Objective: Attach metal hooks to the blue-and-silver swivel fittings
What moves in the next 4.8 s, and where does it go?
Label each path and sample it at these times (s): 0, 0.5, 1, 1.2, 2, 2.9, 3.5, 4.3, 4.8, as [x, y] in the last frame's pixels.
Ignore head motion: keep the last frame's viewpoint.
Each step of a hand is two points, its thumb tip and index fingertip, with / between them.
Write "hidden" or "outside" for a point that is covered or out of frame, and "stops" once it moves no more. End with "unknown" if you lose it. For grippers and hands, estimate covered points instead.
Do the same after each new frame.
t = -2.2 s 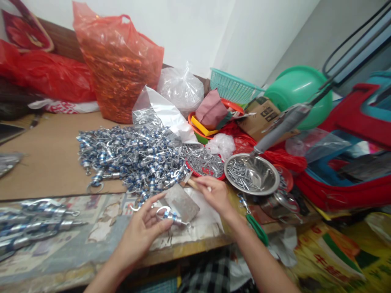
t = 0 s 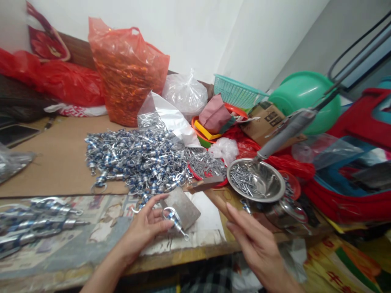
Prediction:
wooden-handled hammer: [225, 208] [205, 220] [203, 205] [213, 215] stops
blue-and-silver swivel hook: hidden hidden hidden [144, 206] [140, 213] [171, 222] [167, 227] [173, 226] [175, 223]
right hand: [231, 228]/[226, 206] [214, 232]/[205, 214] [205, 197]/[202, 193] [204, 174]/[207, 167] [210, 172]/[207, 171] [177, 231]/[174, 217] [179, 232]/[166, 225] [210, 174]/[206, 172] [202, 178]/[199, 177]

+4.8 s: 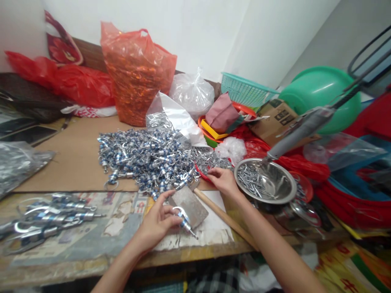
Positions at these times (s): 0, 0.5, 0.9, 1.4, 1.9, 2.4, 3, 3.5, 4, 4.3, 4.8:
wooden-handled hammer: [222, 215] [222, 215] [221, 215] [221, 206] [219, 228] [228, 221] stops
left hand: [182, 216]/[175, 194] [182, 216]/[175, 194] [182, 217]/[175, 194] [183, 217]/[175, 193] [183, 216]/[176, 194] [182, 216]/[184, 218] [181, 217]/[182, 201] [183, 221]/[188, 219] [182, 218]/[184, 222] [182, 220]/[176, 201] [184, 217]/[176, 194]
right hand: [208, 177]/[205, 176] [185, 211]/[180, 214] [200, 201]/[195, 197] [224, 217]/[219, 202] [225, 238]/[215, 219] [216, 174]/[213, 174] [198, 192]/[196, 190] [187, 225]/[184, 220] [198, 230]/[183, 225] [194, 211]/[190, 211] [215, 171]/[217, 167]

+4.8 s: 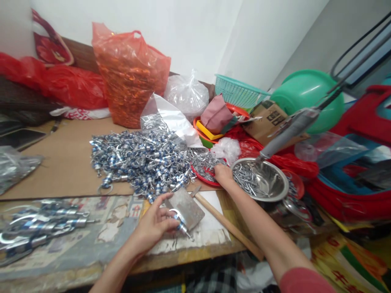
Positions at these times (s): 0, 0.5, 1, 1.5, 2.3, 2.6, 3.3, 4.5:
wooden-handled hammer: [223, 221] [223, 221] [223, 221] [215, 214] [215, 224] [217, 210] [222, 219] [222, 219]
left hand: [180, 219]/[173, 196] [180, 220]/[172, 197] [179, 219]/[173, 196] [180, 219]/[174, 196] [180, 219]/[172, 194] [179, 220]/[177, 204] [179, 219]/[183, 217] [179, 217]/[181, 218]
right hand: [212, 172]/[213, 168] [212, 172]/[212, 171] [180, 218]/[177, 220] [200, 201]/[198, 196] [221, 239]/[206, 220] [215, 216]/[210, 202] [207, 172]/[208, 168] [189, 229]/[183, 219]

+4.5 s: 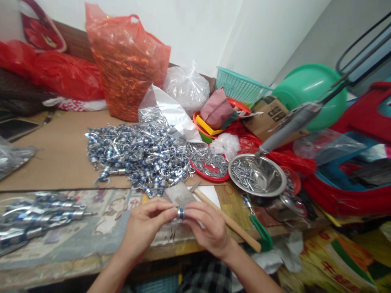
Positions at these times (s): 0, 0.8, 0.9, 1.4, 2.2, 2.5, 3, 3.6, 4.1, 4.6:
wooden-handled hammer: [224, 216] [224, 216] [224, 216] [224, 216] [224, 216] [224, 216] [224, 216] [222, 208] [204, 214] [211, 205]
blue-and-silver swivel hook: [181, 213] [177, 213] [177, 214] [177, 214] [178, 216] [178, 217] [178, 216] [177, 215] [175, 218] [67, 214]
left hand: [177, 210]/[179, 211] [179, 213]/[170, 193] [179, 213]/[171, 193] [178, 216]/[169, 200] [179, 217]/[169, 202] [179, 216]/[169, 202] [178, 217]/[169, 201] [179, 216]/[169, 201] [172, 215]/[163, 200] [89, 176]/[83, 174]
right hand: [187, 222]/[181, 212] [206, 175]/[201, 173] [211, 168]/[208, 164] [212, 169]/[212, 161] [184, 205]/[177, 209] [185, 215]/[177, 220] [196, 216]/[184, 210] [219, 220]/[212, 200] [208, 216]/[200, 199] [207, 198]/[205, 192]

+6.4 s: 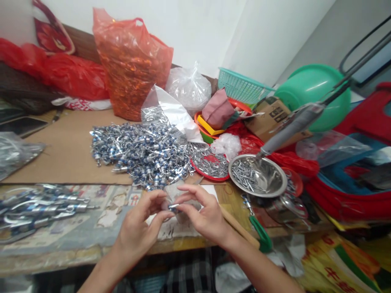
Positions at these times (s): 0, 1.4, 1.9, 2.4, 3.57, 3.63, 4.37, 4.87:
blue-and-silver swivel hook: [173, 208] [176, 216] [176, 222] [174, 223] [179, 215] stops
left hand: [170, 212]/[168, 197] [178, 219]/[176, 208] [169, 219]/[177, 199] [171, 211]/[170, 182] [178, 209]/[164, 183] stops
right hand: [181, 206]/[177, 189] [182, 226]/[176, 220] [189, 234]/[176, 229] [182, 231]/[173, 225] unknown

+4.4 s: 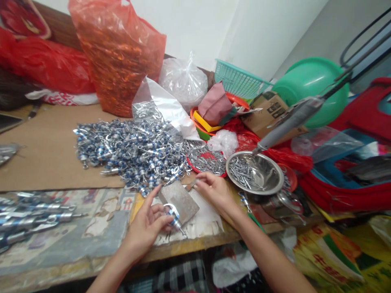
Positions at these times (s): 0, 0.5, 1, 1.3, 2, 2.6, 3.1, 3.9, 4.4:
wooden-handled hammer: [220, 208] [220, 208] [220, 208] [220, 212] [216, 223] [221, 210] stops
left hand: [173, 212]/[160, 186] [174, 213]/[160, 186] [174, 214]/[160, 186] [173, 214]/[161, 186] [174, 214]/[159, 185] [172, 212]/[173, 215] [171, 214]/[172, 210] [176, 215]/[178, 212] [175, 212]/[176, 214]
right hand: [201, 180]/[197, 177] [179, 206]/[180, 210] [178, 205]/[178, 205] [208, 203]/[208, 196] [219, 232]/[203, 214] [210, 171]/[206, 168] [202, 168]/[200, 168] [180, 218]/[177, 214] [190, 223]/[178, 222]

